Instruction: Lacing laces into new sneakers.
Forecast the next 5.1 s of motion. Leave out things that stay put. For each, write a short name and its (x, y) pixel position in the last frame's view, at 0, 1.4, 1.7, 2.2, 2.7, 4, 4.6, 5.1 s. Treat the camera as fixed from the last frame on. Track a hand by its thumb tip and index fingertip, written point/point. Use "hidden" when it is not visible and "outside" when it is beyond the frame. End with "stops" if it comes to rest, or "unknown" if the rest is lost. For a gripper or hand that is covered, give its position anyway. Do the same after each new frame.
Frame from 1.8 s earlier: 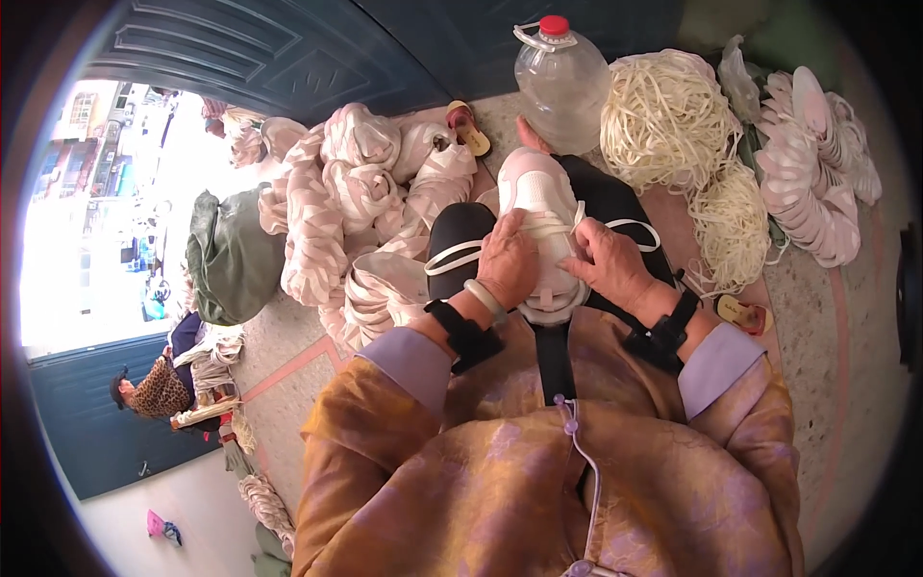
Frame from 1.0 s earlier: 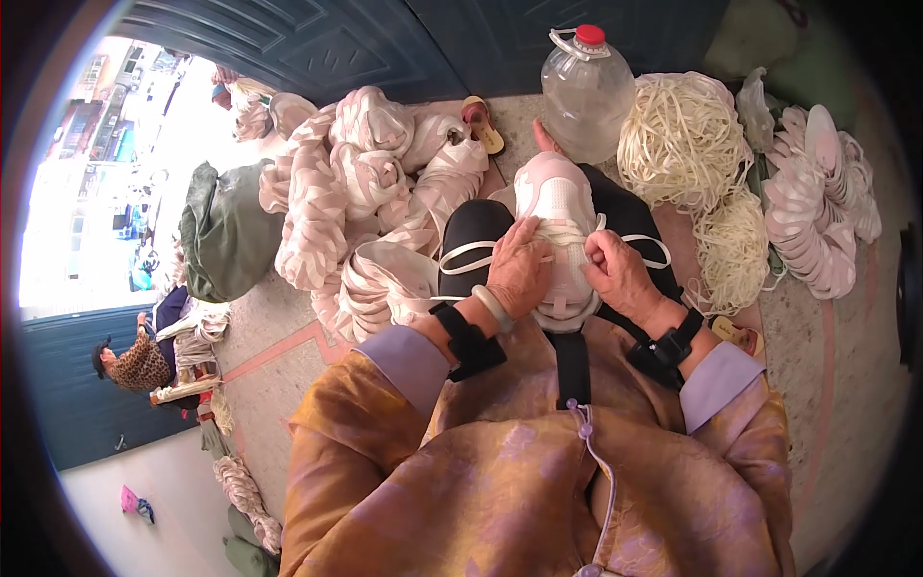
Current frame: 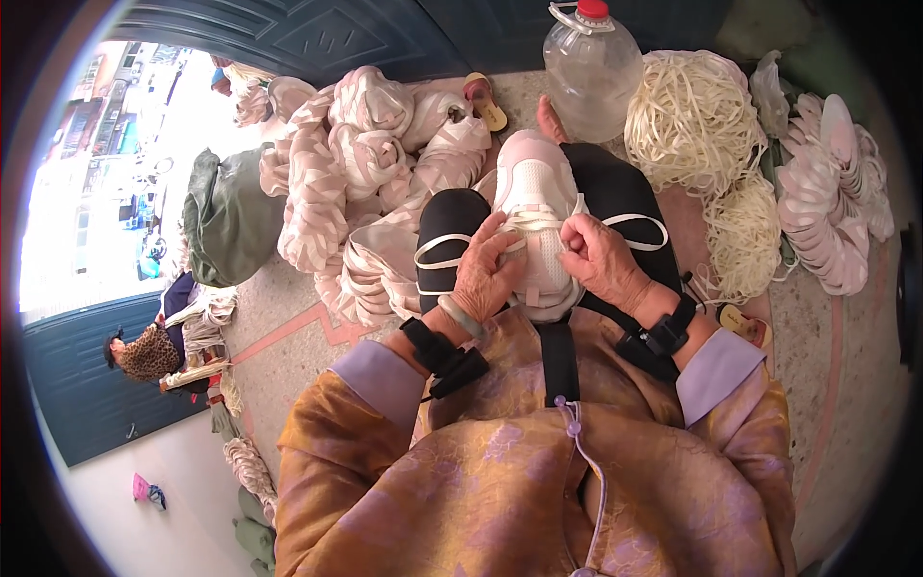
white flat shoelace: (537, 221) (547, 215) (551, 213) (561, 223) (568, 222) (554, 219) (548, 221) (556, 218)
left hand: (521, 262)/(520, 238) (543, 258)/(547, 231) (544, 252)/(551, 227) (532, 236)/(537, 211) (540, 223)/(548, 206) (506, 229)/(508, 218) (506, 235)/(509, 226) (527, 249)/(536, 234)
right hand: (565, 255)/(569, 239) (567, 241)/(567, 243) (572, 241)/(569, 241) (652, 232)/(647, 230) (586, 252)/(594, 237) (759, 300)/(765, 299) (584, 274)/(592, 241) (588, 274)/(603, 245)

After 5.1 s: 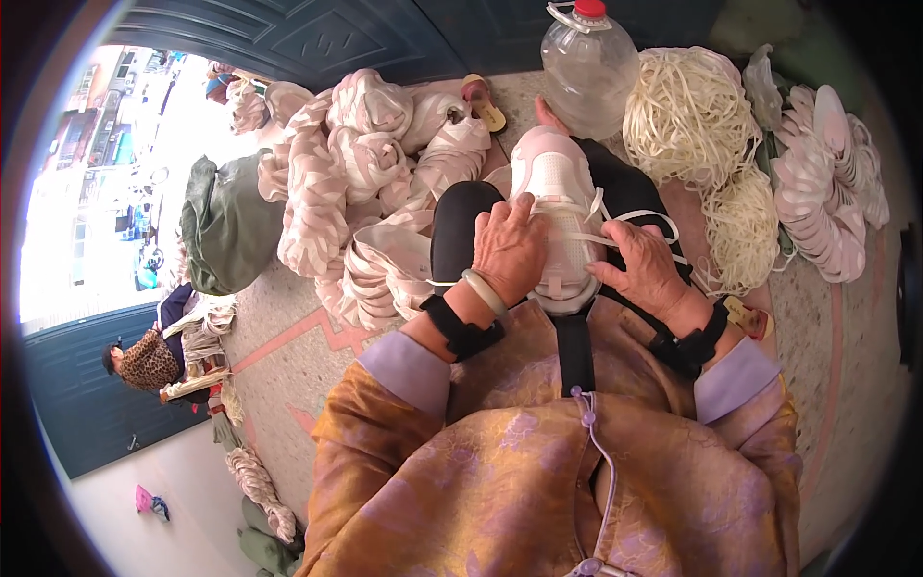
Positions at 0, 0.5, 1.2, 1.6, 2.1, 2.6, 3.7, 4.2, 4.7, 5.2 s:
white flat shoelace: (562, 212) (565, 212) (565, 212) (565, 215) (570, 217) (560, 216) (581, 226) (583, 227) (587, 225) (586, 219)
left hand: (535, 244)/(543, 229) (536, 247)/(537, 238) (535, 214)/(552, 192) (529, 225)/(543, 210) (534, 230)/(540, 217) (504, 248)/(506, 244) (574, 236)/(576, 226) (576, 233)/(575, 224) stops
right hand: (596, 267)/(610, 238) (605, 245)/(619, 256) (617, 287)/(607, 289) (619, 238)/(627, 263) (650, 242)/(656, 244) (685, 271)/(692, 271) (594, 246)/(599, 225) (593, 245)/(599, 215) (594, 248)/(599, 215) (595, 239)/(591, 228)

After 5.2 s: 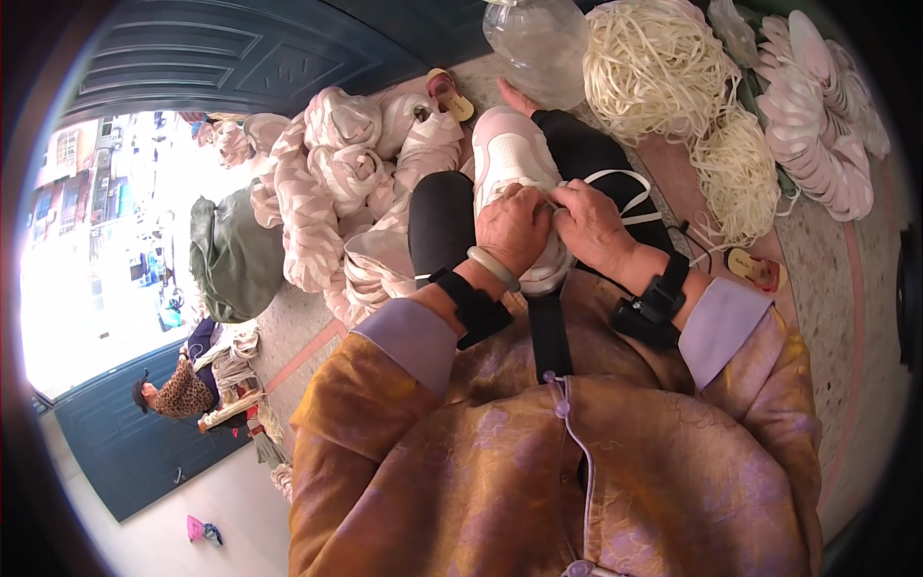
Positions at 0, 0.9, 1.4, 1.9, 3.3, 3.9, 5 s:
white flat shoelace: (545, 195) (526, 201) (522, 198) (517, 202) (523, 192) (512, 202) (505, 198)
left hand: (545, 209)/(538, 204) (366, 305)/(359, 304) (493, 233)/(484, 230) (421, 252)/(413, 255) (581, 223)/(591, 208) (472, 144)/(485, 105) (299, 125)/(302, 88)
right hand: (558, 213)/(554, 202) (565, 215)/(566, 178) (550, 220)/(556, 181) (546, 194)/(551, 166) (841, 119)/(822, 92) (565, 166)/(562, 165) (553, 206)/(552, 204)

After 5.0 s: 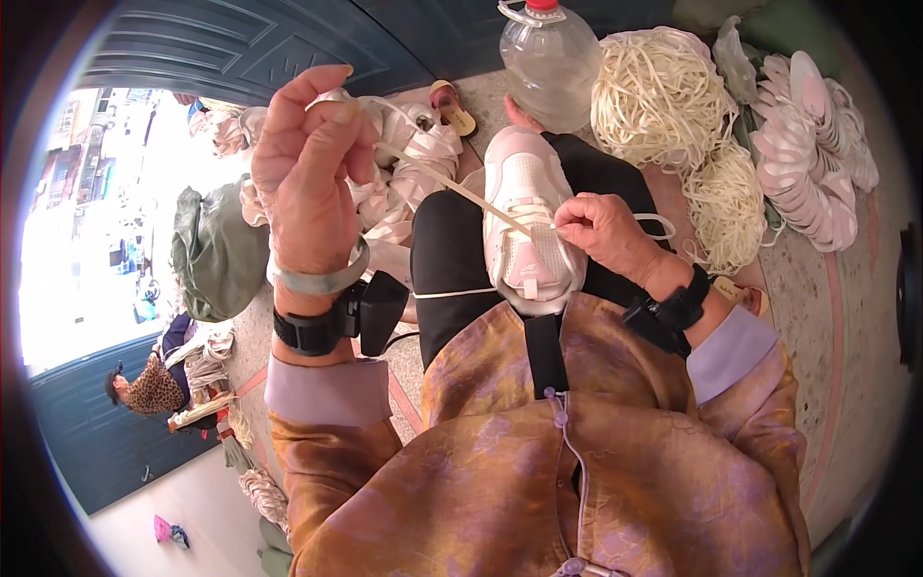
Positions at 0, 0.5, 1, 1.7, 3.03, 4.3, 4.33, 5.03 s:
white and pink sneaker: (531, 219) (529, 217) (531, 217) (531, 240) (531, 218) stops
white flat shoelace: (532, 218) (525, 217) (521, 218) (616, 172) (532, 214) (524, 220) (524, 220) (534, 221)
left hand: (345, 111)/(349, 73) (371, 57)/(370, 31) (379, 51)/(375, 25) (582, 152)/(580, 115) (510, 245)/(513, 238) (476, 253)/(481, 246) (469, 252)/(472, 246) (403, 267)/(401, 265)
right hand: (564, 228)/(563, 226) (552, 233)/(550, 233) (535, 231)/(537, 233) (545, 235)/(547, 235) (541, 232)/(543, 231) (551, 231)/(553, 227) (551, 231)/(553, 226) (599, 241)/(604, 227)

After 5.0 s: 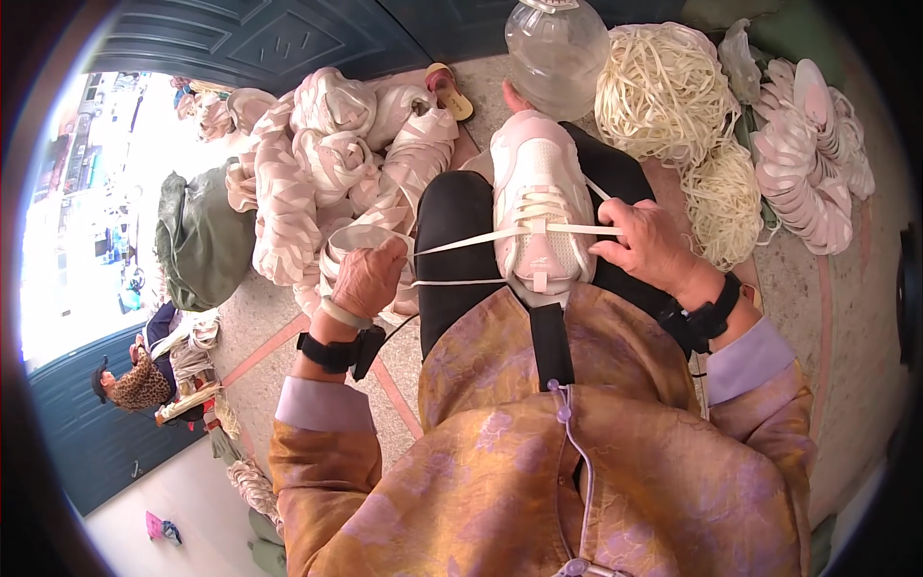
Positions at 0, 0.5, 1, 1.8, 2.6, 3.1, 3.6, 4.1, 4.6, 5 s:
left hand: (399, 257)/(397, 255) (317, 241)/(317, 236) (341, 236)/(350, 241) (477, 178)/(487, 194) (474, 210)/(481, 222) (490, 230)/(490, 236) (490, 225)/(487, 218) (502, 221)/(493, 217) (523, 260)/(503, 238) (515, 255)/(501, 225)
right hand: (607, 235)/(613, 222) (777, 259)/(774, 243) (707, 240)/(701, 253) (595, 206)/(592, 206) (589, 221)/(588, 221) (583, 229)/(580, 225) (583, 237)/(595, 234) (586, 233)/(596, 235) (536, 247)/(535, 243) (526, 241)/(527, 238)

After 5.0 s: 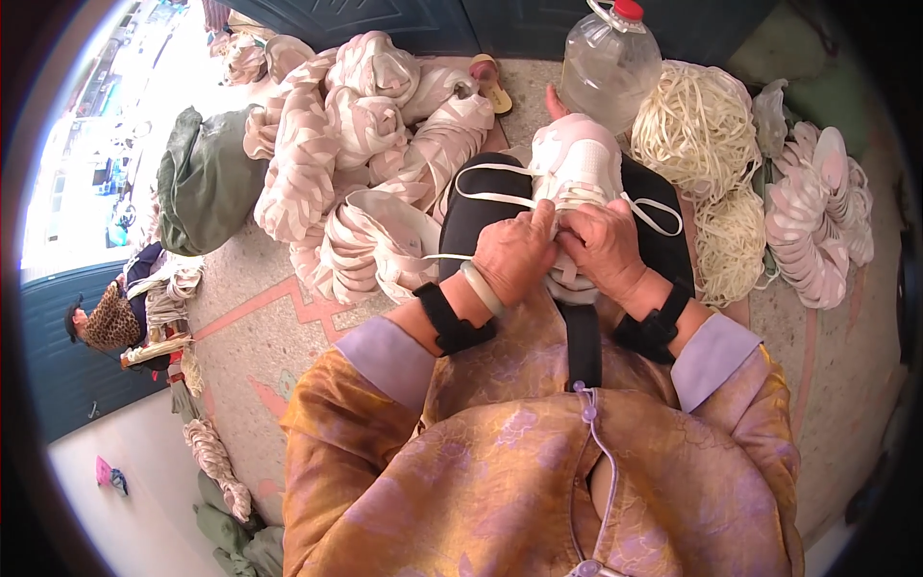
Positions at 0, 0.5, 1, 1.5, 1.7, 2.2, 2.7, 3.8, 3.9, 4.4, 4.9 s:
white flat shoelace: (577, 198) (577, 196) (576, 193) (581, 208) (578, 209) (580, 208) (584, 210) (615, 223) (616, 221) (610, 219) (579, 214)
left hand: (552, 244)/(543, 212) (545, 240)/(538, 227) (544, 227)/(548, 209) (542, 227)/(540, 201) (526, 205)/(521, 189) (545, 198)/(551, 203) (554, 186)/(553, 215) (592, 240)/(592, 236) (591, 240)/(592, 236) (592, 241)/(597, 231) (417, 233)/(414, 225)
right hand: (565, 233)/(567, 230) (563, 231)/(558, 219) (558, 226)/(557, 226) (716, 337)/(719, 337) (701, 315)/(703, 310) (627, 281)/(629, 255) (651, 284)/(650, 284) (608, 249)/(622, 229) (608, 248)/(621, 235) (605, 246)/(610, 235) (611, 252)/(617, 228)

